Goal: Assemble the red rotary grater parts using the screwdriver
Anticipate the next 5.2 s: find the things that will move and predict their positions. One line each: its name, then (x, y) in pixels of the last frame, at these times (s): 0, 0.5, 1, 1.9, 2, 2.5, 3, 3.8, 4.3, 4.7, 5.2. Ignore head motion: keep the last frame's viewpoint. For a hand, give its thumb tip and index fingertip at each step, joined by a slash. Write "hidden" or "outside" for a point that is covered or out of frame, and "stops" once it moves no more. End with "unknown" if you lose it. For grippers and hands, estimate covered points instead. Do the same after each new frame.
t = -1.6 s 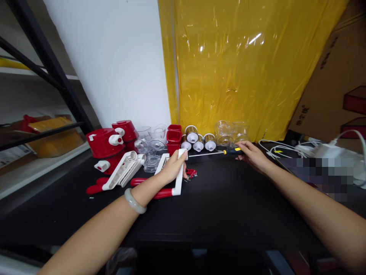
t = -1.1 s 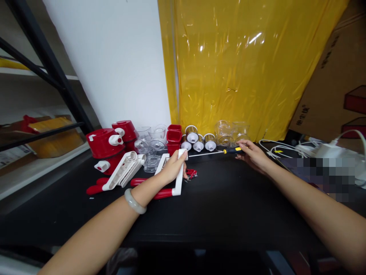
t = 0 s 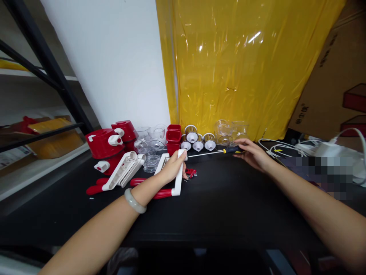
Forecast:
right hand: (238, 145)/(237, 143) (237, 143)/(235, 146) (238, 145)/(237, 144) (237, 143)/(233, 148) (237, 145)/(234, 151) (237, 143)/(238, 151) (237, 143)/(237, 149) (237, 146)/(236, 145) (239, 142)/(235, 147) stops

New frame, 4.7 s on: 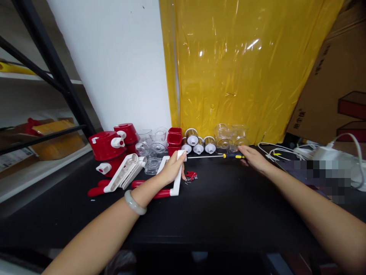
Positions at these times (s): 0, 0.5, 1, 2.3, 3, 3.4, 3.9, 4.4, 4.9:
right hand: (237, 147)/(237, 153) (237, 149)/(235, 151) (239, 149)/(237, 149) (238, 148)/(235, 151) (241, 146)/(238, 148) (240, 145)/(240, 151) (239, 149)/(238, 145) (244, 141)/(237, 148) (237, 147)/(235, 154)

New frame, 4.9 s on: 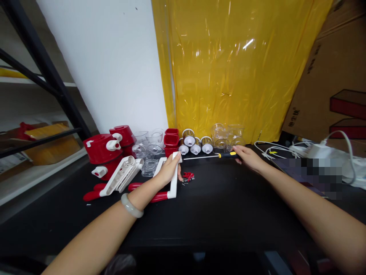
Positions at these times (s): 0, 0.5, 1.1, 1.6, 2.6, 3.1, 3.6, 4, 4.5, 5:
right hand: (232, 147)/(231, 153) (232, 151)/(232, 149) (233, 146)/(233, 156) (232, 149)/(231, 153) (231, 155)/(230, 150) (234, 145)/(231, 153) (231, 149)/(230, 151) (233, 149)/(231, 149) (235, 151)/(233, 145) (237, 151)/(241, 146)

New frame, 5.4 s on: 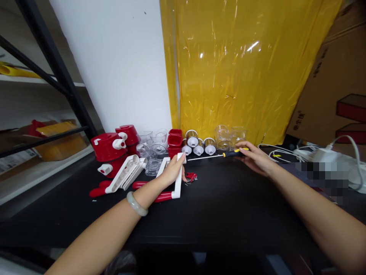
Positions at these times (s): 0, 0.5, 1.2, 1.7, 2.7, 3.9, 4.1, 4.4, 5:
right hand: (240, 149)/(238, 148) (238, 147)/(236, 151) (239, 148)/(235, 149) (237, 148)/(236, 153) (235, 150)/(234, 154) (237, 148)/(235, 151) (235, 150)/(236, 155) (235, 151)/(235, 152) (237, 154)/(237, 148)

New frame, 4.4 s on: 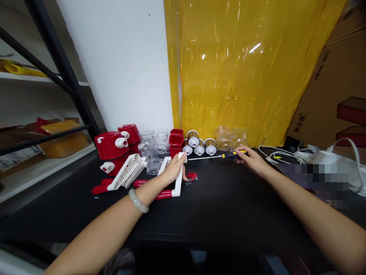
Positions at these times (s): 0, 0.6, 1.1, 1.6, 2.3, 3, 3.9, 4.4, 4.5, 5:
right hand: (235, 152)/(235, 152) (237, 154)/(237, 148) (236, 149)/(237, 156) (238, 150)/(237, 148) (238, 148)/(236, 155) (239, 151)/(238, 148) (239, 151)/(237, 148) (239, 148)/(236, 152) (238, 148)/(235, 149) (239, 152)/(238, 145)

